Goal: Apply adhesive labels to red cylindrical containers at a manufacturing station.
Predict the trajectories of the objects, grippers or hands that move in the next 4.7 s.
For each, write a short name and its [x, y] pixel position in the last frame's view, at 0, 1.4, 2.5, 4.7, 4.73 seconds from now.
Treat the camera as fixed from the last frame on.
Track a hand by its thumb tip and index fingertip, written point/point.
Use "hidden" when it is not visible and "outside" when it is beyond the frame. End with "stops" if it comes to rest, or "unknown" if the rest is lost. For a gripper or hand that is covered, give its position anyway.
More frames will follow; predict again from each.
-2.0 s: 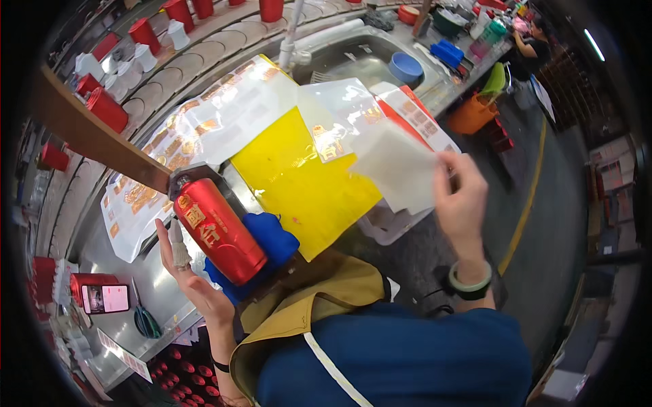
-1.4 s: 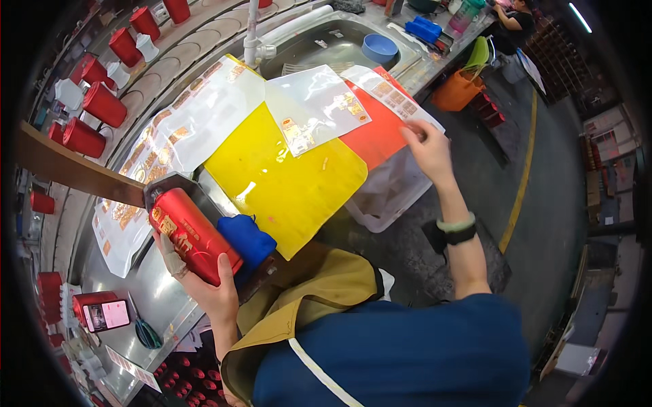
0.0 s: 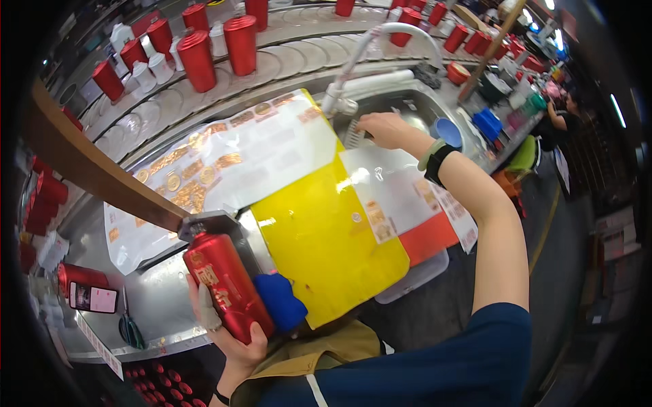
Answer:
sheet of gold stripe decals: [354, 133] [365, 128] [340, 253] [340, 247] [339, 248]
right hand: [370, 136]/[358, 133] [381, 116]/[373, 111] [392, 241]/[386, 232] [390, 223]/[402, 212] [390, 226]/[403, 214]

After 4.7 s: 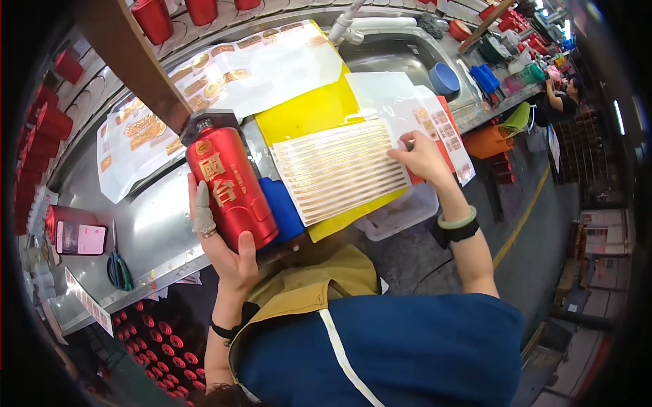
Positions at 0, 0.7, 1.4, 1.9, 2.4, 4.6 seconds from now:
thin gold decal strip: hidden hidden hidden [302, 141] [299, 136] [266, 240]
right hand: [391, 150]/[404, 142] [398, 153]/[391, 138] [407, 139]/[401, 123] [303, 130]/[304, 129] [307, 140]/[309, 138] [279, 231]/[287, 229]

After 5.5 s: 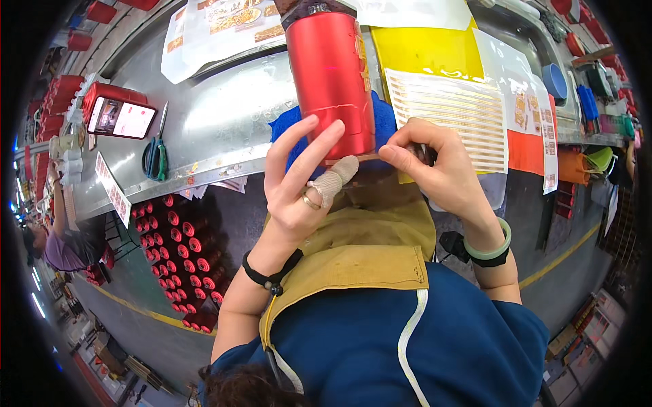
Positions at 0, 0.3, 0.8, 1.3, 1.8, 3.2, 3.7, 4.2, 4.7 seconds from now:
left hand: [339, 156]/[344, 154] [330, 157]/[327, 154] [327, 158]/[312, 136] [335, 162]/[328, 148] [337, 158]/[339, 156] [335, 156]/[337, 153] [344, 156]/[349, 154] [341, 158]/[345, 144] [344, 159]/[337, 141]

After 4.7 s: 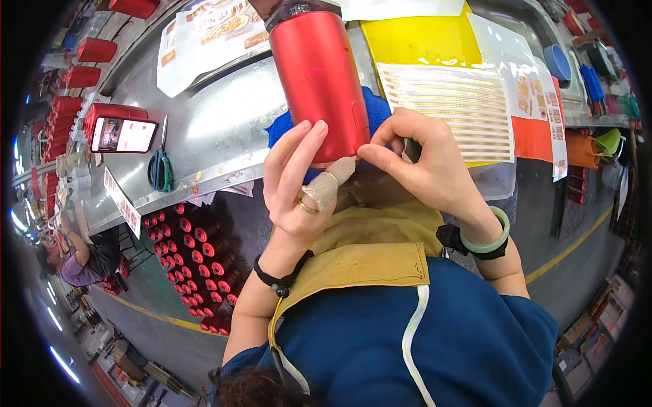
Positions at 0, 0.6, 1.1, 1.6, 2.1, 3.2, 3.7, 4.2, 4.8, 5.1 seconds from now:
thin gold decal strip: [346, 159] [353, 157] [338, 162] [340, 159] [337, 159] stops
dark scraper card: [411, 150] [412, 149] [406, 144] [375, 157] [373, 156] [365, 162] stops
left hand: [341, 160]/[330, 142] [330, 160]/[329, 150] [354, 164]/[344, 150] [334, 158]/[302, 121] [328, 154]/[308, 109] [324, 156]/[295, 115] [326, 151]/[302, 109] [330, 153]/[311, 115] [334, 157]/[296, 116] [328, 149]/[293, 109]
right hand: [366, 153]/[381, 150] [403, 131]/[398, 127] [403, 127]/[396, 114] [406, 164]/[390, 158] [386, 179]/[376, 170] [388, 174]/[375, 171] [390, 169]/[375, 167] [393, 166]/[377, 164] [392, 163]/[377, 160] [389, 167]/[376, 166]

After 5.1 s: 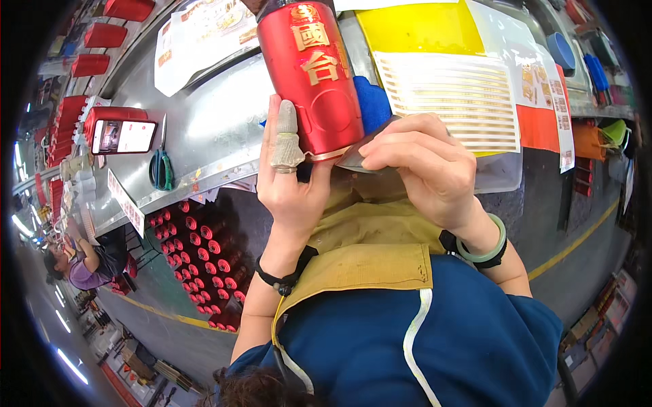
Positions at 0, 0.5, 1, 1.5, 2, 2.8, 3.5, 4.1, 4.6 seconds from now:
red bottle with gold characters: [311, 78] [315, 78] [319, 77] [317, 77] [316, 79] [322, 80] [325, 86] [323, 85] [321, 83]
dark scraper card: [359, 156] [351, 164] [344, 165] [357, 153] [361, 154] [322, 57] [291, 57] outside [369, 15]
left hand: [327, 142]/[287, 101] [331, 145]/[292, 105] [334, 145]/[306, 106] [329, 151]/[314, 106] [337, 149]/[289, 104] [346, 143]/[283, 90] [357, 151]/[278, 93] [359, 149]/[267, 85] [333, 91]/[287, 41]
right hand: [389, 159]/[374, 157] [385, 173]/[371, 159] [373, 190]/[355, 171] [378, 181]/[364, 165] [384, 169]/[366, 163] [365, 52]/[343, 47] [305, 66]/[288, 44] outside [358, 5]/outside

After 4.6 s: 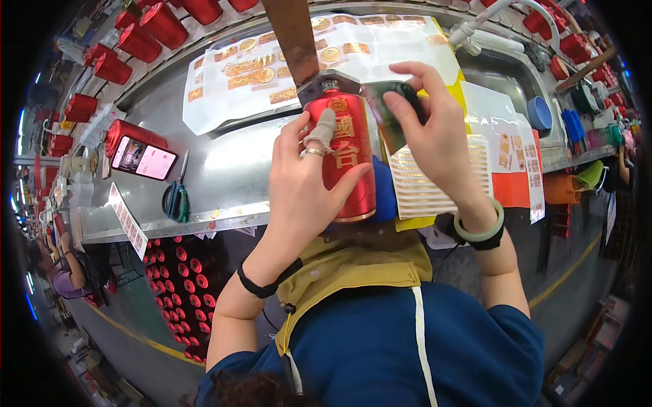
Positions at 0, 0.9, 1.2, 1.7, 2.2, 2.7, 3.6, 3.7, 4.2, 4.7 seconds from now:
dark scraper card: [391, 110] [414, 160] [439, 123] hidden hidden hidden [436, 96] [444, 138] [436, 169] [437, 172]
gold label decal with round medallion: hidden hidden hidden hidden hidden hidden [398, 102] [400, 128] [365, 159] [342, 168]
left hand: [353, 165]/[326, 119] [361, 195]/[365, 132] [360, 225]/[366, 174] [338, 192]/[322, 142] [315, 183]/[302, 145] [311, 180]/[303, 151] [363, 141]/[344, 74] [392, 123]/[379, 81] [341, 147]/[345, 116] [313, 170]/[331, 161]
right hand: [385, 101]/[392, 76] [414, 148]/[412, 136] [417, 122]/[424, 120] [369, 57]/[360, 56] [306, 49]/[308, 42] [300, 54]/[304, 48] [426, 77]/[413, 68] [419, 99]/[406, 73] [399, 182]/[394, 175] [400, 181]/[394, 177]

